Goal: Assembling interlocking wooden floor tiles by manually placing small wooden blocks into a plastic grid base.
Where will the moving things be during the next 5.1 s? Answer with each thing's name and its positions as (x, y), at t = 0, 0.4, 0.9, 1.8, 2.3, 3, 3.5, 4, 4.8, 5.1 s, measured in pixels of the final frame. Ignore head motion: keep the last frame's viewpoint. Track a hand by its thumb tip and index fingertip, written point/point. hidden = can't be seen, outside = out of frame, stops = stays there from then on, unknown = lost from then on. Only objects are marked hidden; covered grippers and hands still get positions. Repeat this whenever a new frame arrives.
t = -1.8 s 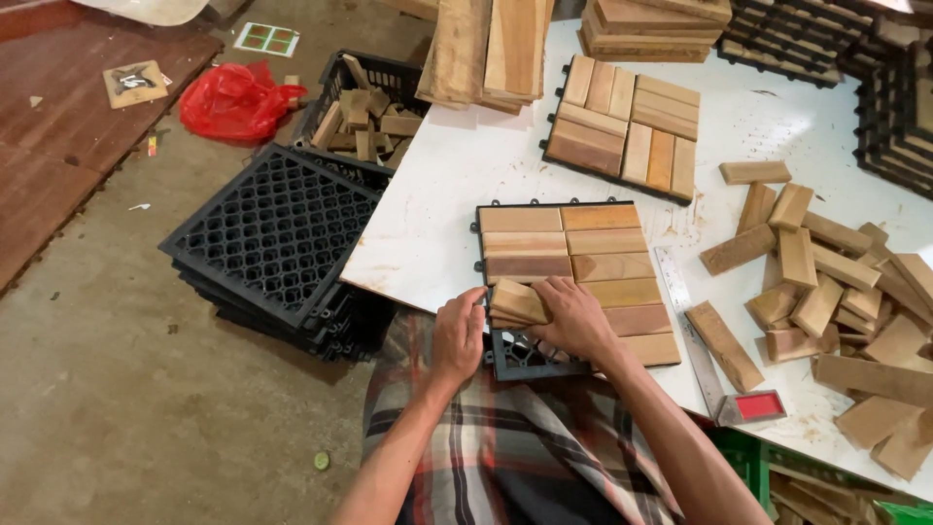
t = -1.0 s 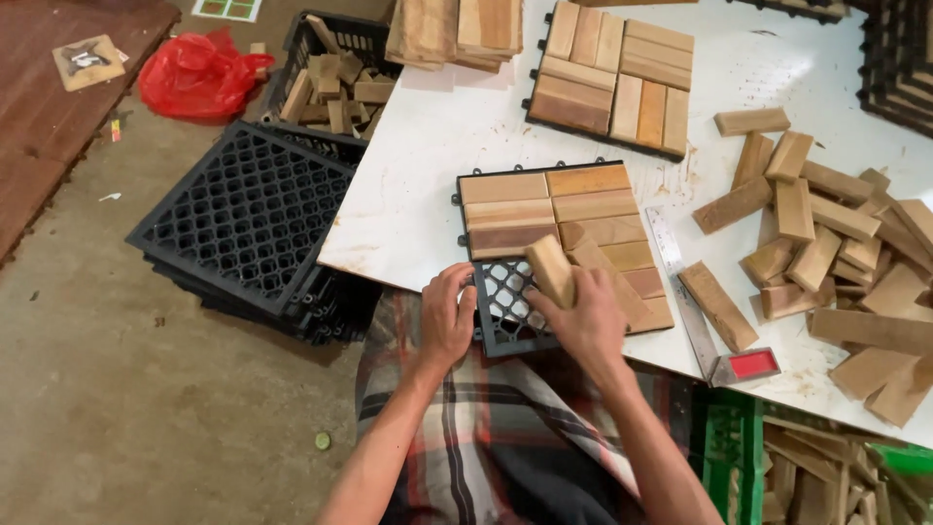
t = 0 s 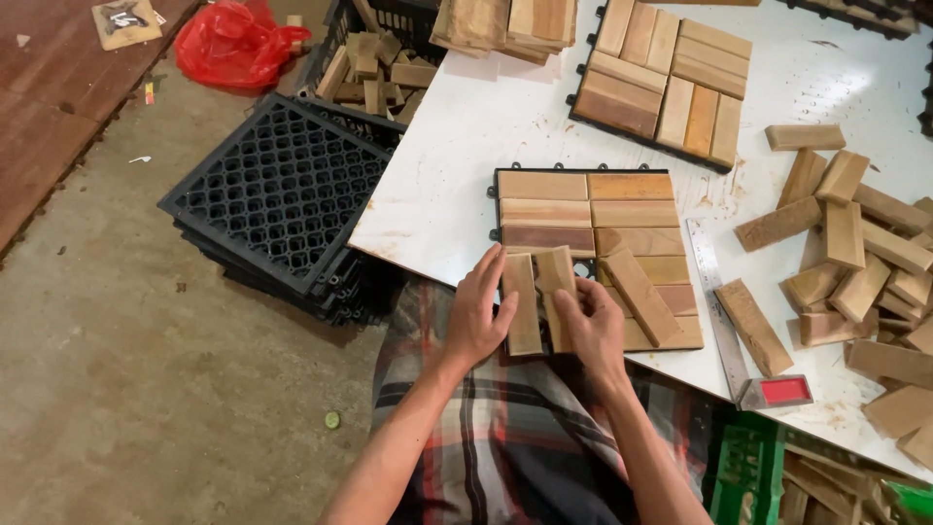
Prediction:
black plastic grid tile with wooden slats: (595, 260) (595, 262) (595, 267) (595, 263) (594, 255) (591, 254) (591, 254) (593, 255) (587, 236) (585, 236)
pinkish tan wooden block: (520, 303) (523, 306) (531, 320) (527, 314) (521, 298) (503, 197) stops
pale streaked wooden block: (557, 296) (555, 300) (569, 313) (556, 310) (552, 298) (522, 219) stops
light brown wooden block: (641, 296) (641, 296) (641, 296) (641, 296) (641, 296) (633, 285) (579, 300) (580, 293) (543, 241) (543, 241)
left hand: (516, 290)/(508, 249) (520, 305)/(523, 264) (524, 317)/(525, 291) (535, 303)/(519, 255) (552, 345)/(543, 284) (543, 346)/(546, 290) (540, 346)/(544, 290) (539, 346)/(544, 290) (500, 286)/(481, 252) (524, 302)/(514, 270)
right hand: (555, 293)/(563, 283) (544, 314)/(569, 284) (577, 308)/(584, 293) (556, 313)/(573, 291) (557, 331)/(567, 292) (621, 307)/(665, 271) (561, 312)/(587, 288) (568, 329)/(574, 305) (636, 351)/(658, 334) (632, 311)/(662, 293)

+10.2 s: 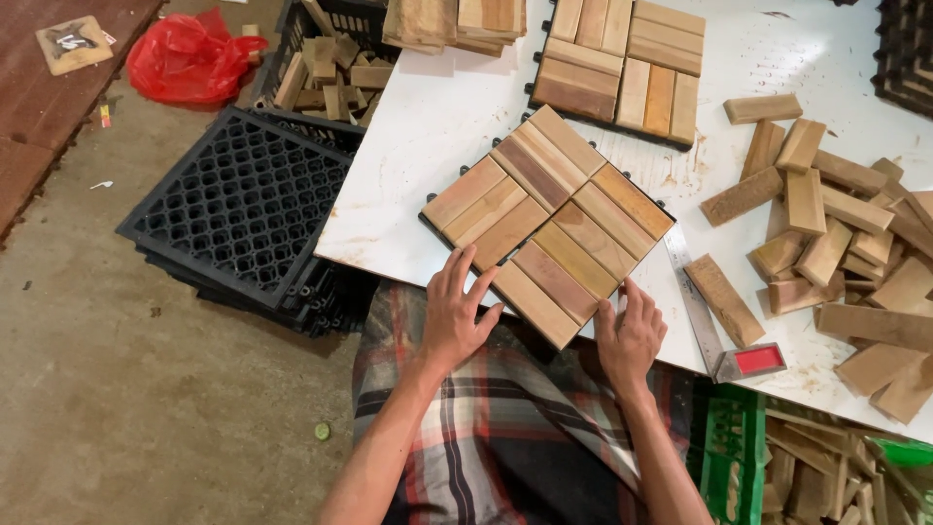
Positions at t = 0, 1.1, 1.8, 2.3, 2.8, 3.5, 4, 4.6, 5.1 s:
black plastic grid tile with wooden slats: (550, 223) (550, 223) (550, 223) (550, 223) (548, 224) (546, 225) (544, 237) (546, 235) (525, 217)
left hand: (504, 304)/(497, 269) (503, 303)/(497, 270) (502, 302)/(496, 269) (502, 303)/(498, 269) (501, 303)/(497, 270) (511, 318)/(510, 285) (509, 304)/(486, 271) (479, 287)/(444, 217) (492, 276)/(439, 229)
right hand: (603, 302)/(626, 279) (603, 302)/(626, 280) (601, 303)/(626, 279) (603, 302)/(626, 279) (596, 300)/(632, 272) (610, 275)/(651, 241) (582, 352)/(628, 281) (546, 376)/(604, 317) (585, 285)/(639, 245)

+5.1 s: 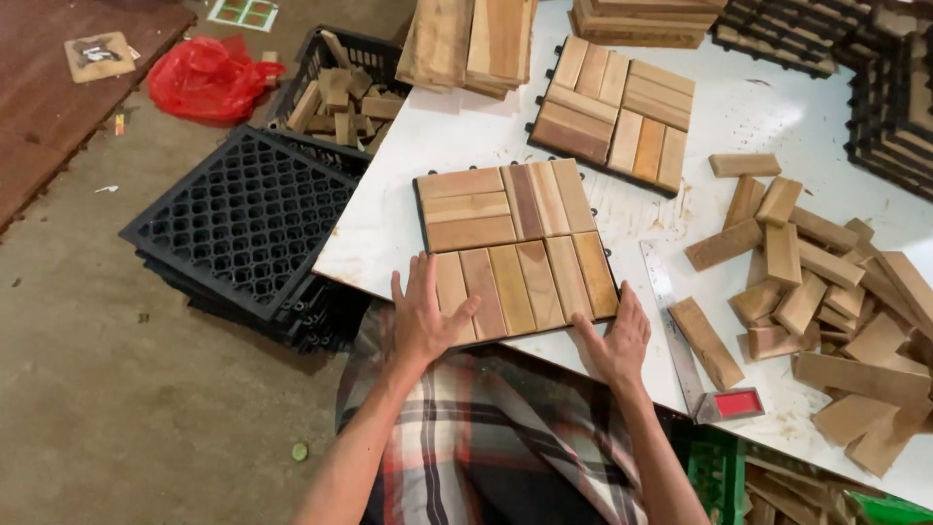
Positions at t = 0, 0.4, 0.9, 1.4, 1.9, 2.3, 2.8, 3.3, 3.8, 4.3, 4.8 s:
black plastic grid tile with wooden slats: (518, 248) (540, 262) (542, 236) stops
orange-toned wooden block: (595, 274) (595, 274) (595, 274) (595, 274) (595, 274) (595, 274) (616, 288) (633, 274) (561, 287) stops
pair of tan wooden blocks: (555, 281) (555, 281) (555, 281) (555, 281) (555, 281) (555, 281) (555, 281) (555, 281) (606, 272) (601, 267) (588, 277)
left hand: (483, 302)/(434, 254) (495, 280)/(459, 225) (541, 291)/(529, 250) (533, 291)/(544, 260) (534, 292)/(544, 258) (534, 292)/(545, 257) (534, 291)/(545, 259) (535, 292)/(545, 258) (536, 292)/(544, 259) stops
right hand: (572, 318)/(624, 282) (565, 369)/(617, 328) (580, 343)/(628, 294) (581, 338)/(629, 292) (579, 336)/(627, 292) (579, 336)/(627, 293) (594, 320)/(628, 287) (618, 279)/(648, 266) (602, 270)/(622, 242) (545, 298)/(606, 251) (542, 292)/(589, 272)

